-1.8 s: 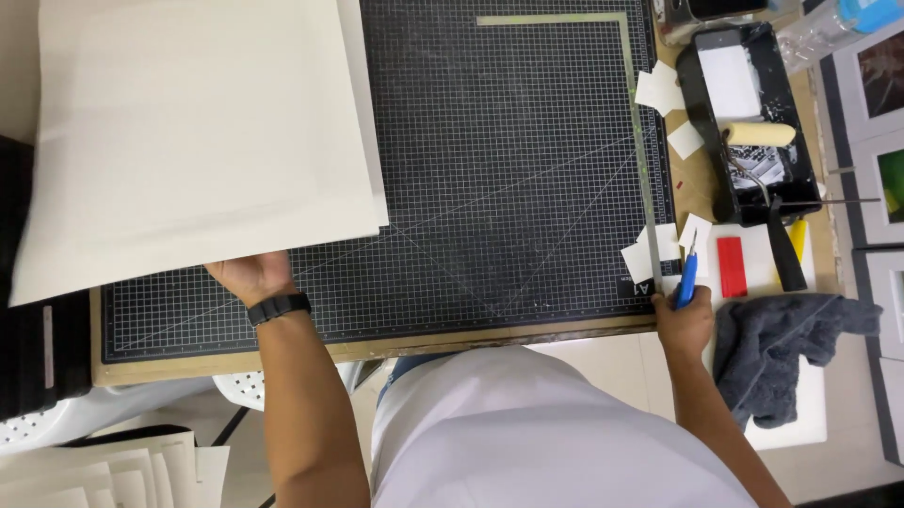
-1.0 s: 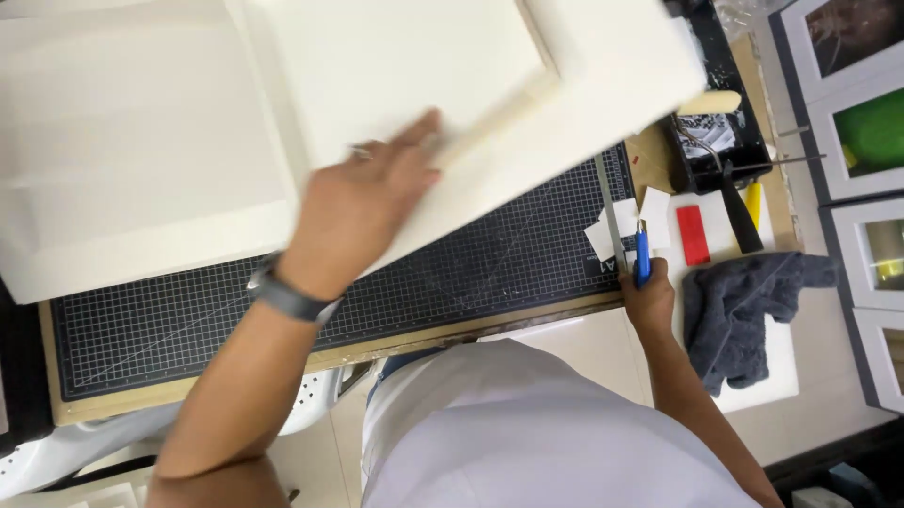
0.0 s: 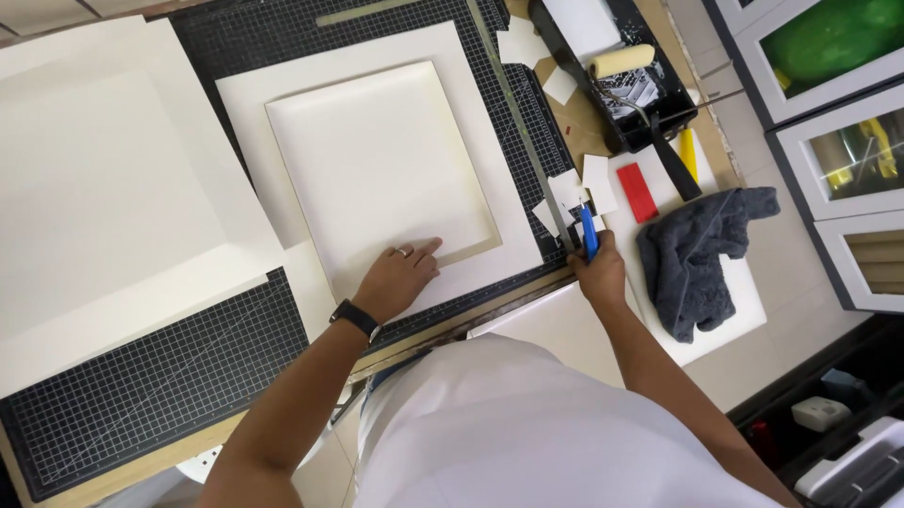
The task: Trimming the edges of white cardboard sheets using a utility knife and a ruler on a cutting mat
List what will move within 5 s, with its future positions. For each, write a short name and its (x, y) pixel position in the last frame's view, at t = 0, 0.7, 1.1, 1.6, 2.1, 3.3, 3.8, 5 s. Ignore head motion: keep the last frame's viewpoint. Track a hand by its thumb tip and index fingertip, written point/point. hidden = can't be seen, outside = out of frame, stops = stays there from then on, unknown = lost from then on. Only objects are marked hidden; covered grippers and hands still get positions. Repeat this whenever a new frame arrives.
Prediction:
white cardboard sheet with shallow tray: (381, 172) (380, 168) (381, 170) (382, 164) (394, 143) (384, 135) stops
L-shaped metal ruler: (518, 120) (518, 120) (518, 120) (532, 124) (502, 110) (493, 140) (487, 144) (483, 144)
blue utility knife: (588, 229) (593, 249) (582, 248) (610, 246) (582, 221) (549, 240) (548, 241) (529, 261)
left hand: (439, 272)/(427, 267) (437, 268)/(429, 263) (437, 268)/(430, 264) (437, 266)/(432, 262) (446, 241)/(441, 238) (487, 170)/(488, 180) stops
right hand: (569, 259)/(589, 245) (568, 270)/(591, 262) (562, 262)/(588, 257) (573, 274)/(590, 262) (548, 250)/(563, 226) (531, 256)/(548, 245) (530, 256)/(547, 245) (523, 276)/(530, 239)

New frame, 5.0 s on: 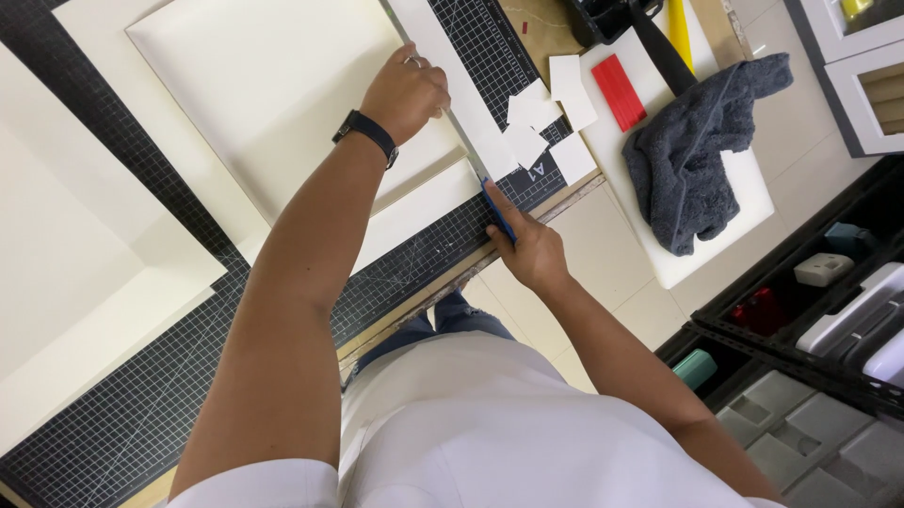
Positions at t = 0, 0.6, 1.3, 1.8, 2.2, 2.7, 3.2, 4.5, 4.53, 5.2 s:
white cardboard sheet with shallow tray: (294, 85) (294, 85) (294, 85) (294, 85) (294, 85) (309, 96) (348, 61) (336, 97) stops
L-shaped metal ruler: (420, 68) (420, 68) (419, 66) (434, 53) (435, 30) (450, 14) (345, 80) (287, 127) (288, 128) (292, 133)
blue utility knife: (497, 212) (503, 221) (508, 170) (542, 130) (520, 141) (578, 76) (463, 178) (404, 251) stops
left hand: (435, 105)/(440, 114) (436, 104)/(440, 113) (410, 110)/(430, 83) (355, 223)/(356, 205) (473, 264)/(482, 255) (292, 222)/(214, 214) (333, 196)/(294, 164) (332, 206)/(287, 149) stops
right hand: (494, 229)/(493, 187) (504, 228)/(493, 184) (486, 208)/(514, 189) (511, 185)/(537, 155) (536, 163)/(541, 144) (544, 131)/(537, 99) (432, 243)/(433, 202) (385, 282)/(405, 268) stops

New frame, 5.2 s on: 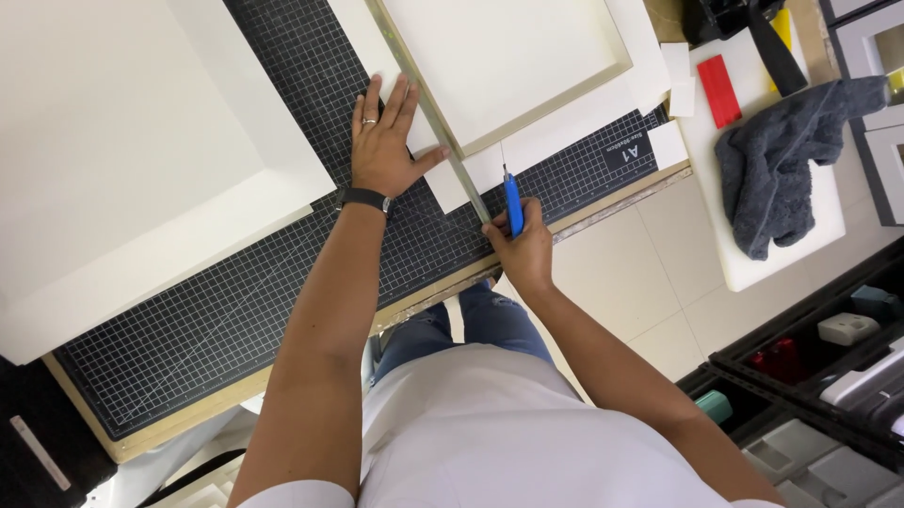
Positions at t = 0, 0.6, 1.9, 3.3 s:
left hand: (451, 149)/(415, 85) (453, 152)/(419, 85) (462, 162)/(424, 82) (467, 162)/(424, 78)

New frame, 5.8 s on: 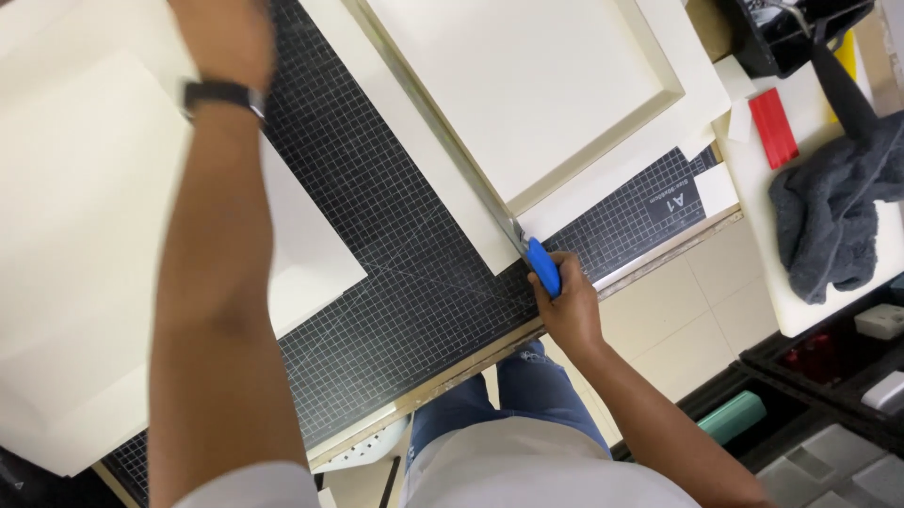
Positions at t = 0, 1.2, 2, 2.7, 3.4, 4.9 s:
L-shaped metal ruler: (431, 113) (471, 168) stops
blue utility knife: (541, 262) (565, 255) (560, 273) (552, 267) (541, 261) (584, 256)
right hand: (529, 276)/(547, 263) (542, 283)/(562, 263) (561, 293)/(564, 259) (554, 287)/(555, 250) (551, 281)/(543, 244) (557, 311)/(546, 264)

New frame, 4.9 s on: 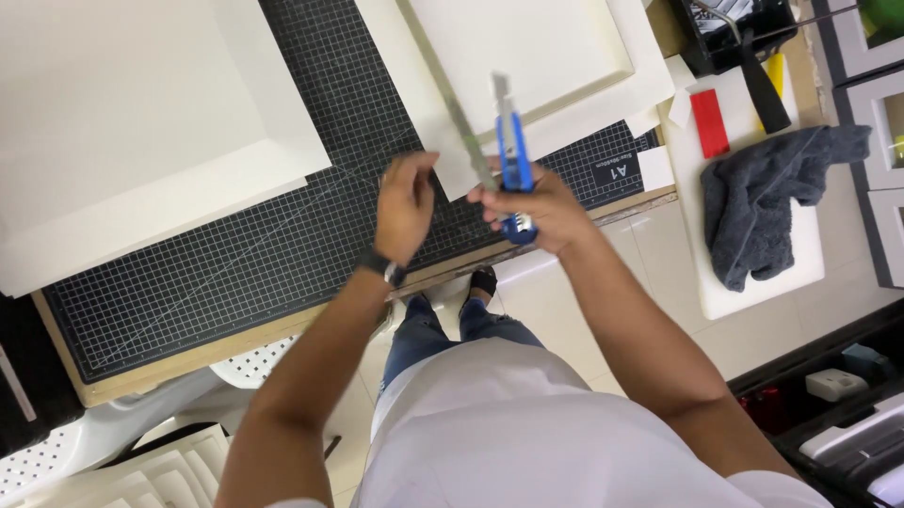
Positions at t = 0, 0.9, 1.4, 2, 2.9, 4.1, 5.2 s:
white cardboard sheet with shallow tray: (520, 35) (455, 88) (441, 74) (430, 79) stops
L-shaped metal ruler: (441, 82) (632, 88) (592, 80) (540, 100) (532, 110) (524, 111) (524, 111)
blue utility knife: (513, 158) (691, 199) (661, 192) (609, 209) (590, 213) (588, 202) (615, 225)
left hand: (424, 180)/(439, 150) (529, 194)/(517, 191) (536, 170)/(594, 118) (549, 95)/(564, 101) (561, 188)/(567, 163) stops
right hand: (481, 199)/(483, 168) (651, 221)/(658, 190) (630, 215)/(634, 189) (589, 234)/(593, 214) (565, 234)/(579, 215) (579, 222)/(592, 180) (612, 245)/(621, 203)

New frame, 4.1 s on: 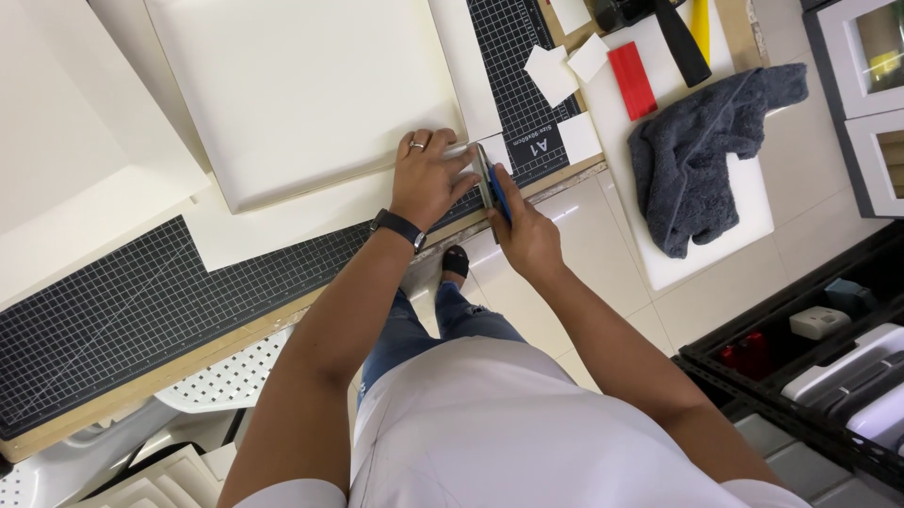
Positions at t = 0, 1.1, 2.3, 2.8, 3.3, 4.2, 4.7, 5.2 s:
L-shaped metal ruler: (452, 92) (452, 92) (452, 92) (452, 92) (452, 92) (452, 92) (452, 92) (444, 71)
blue utility knife: (499, 192) (530, 213) outside outside outside outside outside (510, 183)
small white cardboard corner offcut: (496, 152) (504, 163) hidden hidden hidden hidden hidden (547, 130)
left hand: (476, 177)/(474, 153) (475, 177)/(472, 153) outside outside outside outside outside (340, 195)/(345, 159)
right hand: (493, 214)/(499, 168) (530, 234)/(534, 189) outside outside outside outside (488, 5)/outside (475, 201)/(516, 187)

